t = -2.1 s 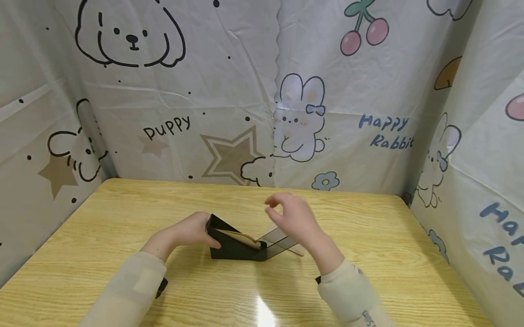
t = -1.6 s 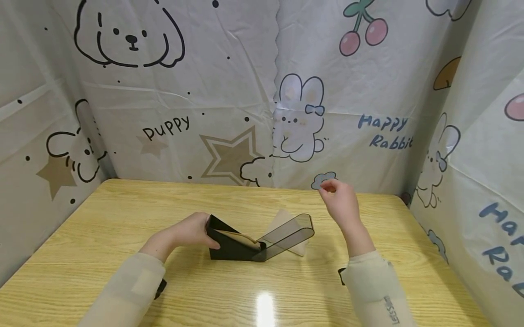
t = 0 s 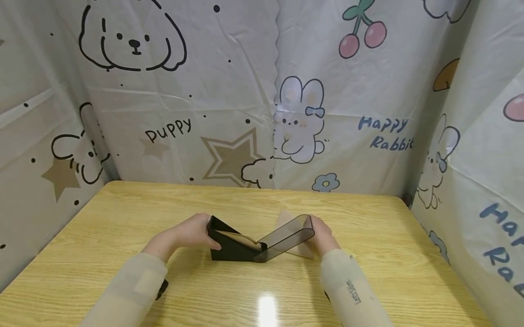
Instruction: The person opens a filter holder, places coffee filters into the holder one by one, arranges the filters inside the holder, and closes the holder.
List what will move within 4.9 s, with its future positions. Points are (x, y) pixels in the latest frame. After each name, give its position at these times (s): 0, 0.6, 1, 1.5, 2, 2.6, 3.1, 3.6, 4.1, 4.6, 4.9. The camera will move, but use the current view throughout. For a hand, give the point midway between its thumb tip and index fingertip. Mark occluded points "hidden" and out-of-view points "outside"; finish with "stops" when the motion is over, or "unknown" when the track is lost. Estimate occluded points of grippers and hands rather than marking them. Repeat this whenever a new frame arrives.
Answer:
brown paper coffee filter: (293, 233) (295, 217) (301, 201) (295, 192) (279, 198) (259, 209) (255, 213) (253, 217) (251, 220) (244, 224) (239, 227)
right hand: (300, 231) (302, 212) (308, 196) (303, 188) (288, 194) (268, 205) (262, 211) (262, 213) (257, 216) (251, 222) (246, 226)

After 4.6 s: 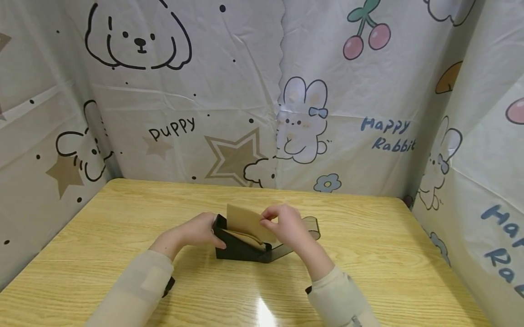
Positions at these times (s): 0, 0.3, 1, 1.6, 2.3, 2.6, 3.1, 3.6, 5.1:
brown paper coffee filter: (248, 223) (244, 226) (242, 229) (240, 233) (244, 236) hidden hidden hidden hidden
right hand: (254, 221) (250, 224) (248, 228) (246, 232) (254, 223) (274, 220) (295, 229) (285, 222) (256, 232)

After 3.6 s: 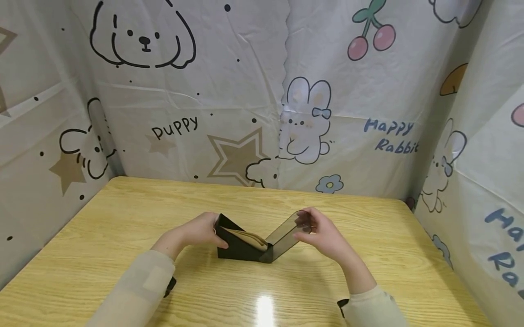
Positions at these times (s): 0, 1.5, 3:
black filter holder with clear hinged lid: (242, 247) (246, 247) (265, 242)
left hand: (220, 237) (231, 238) (255, 238)
right hand: (288, 222) (258, 232) (268, 233)

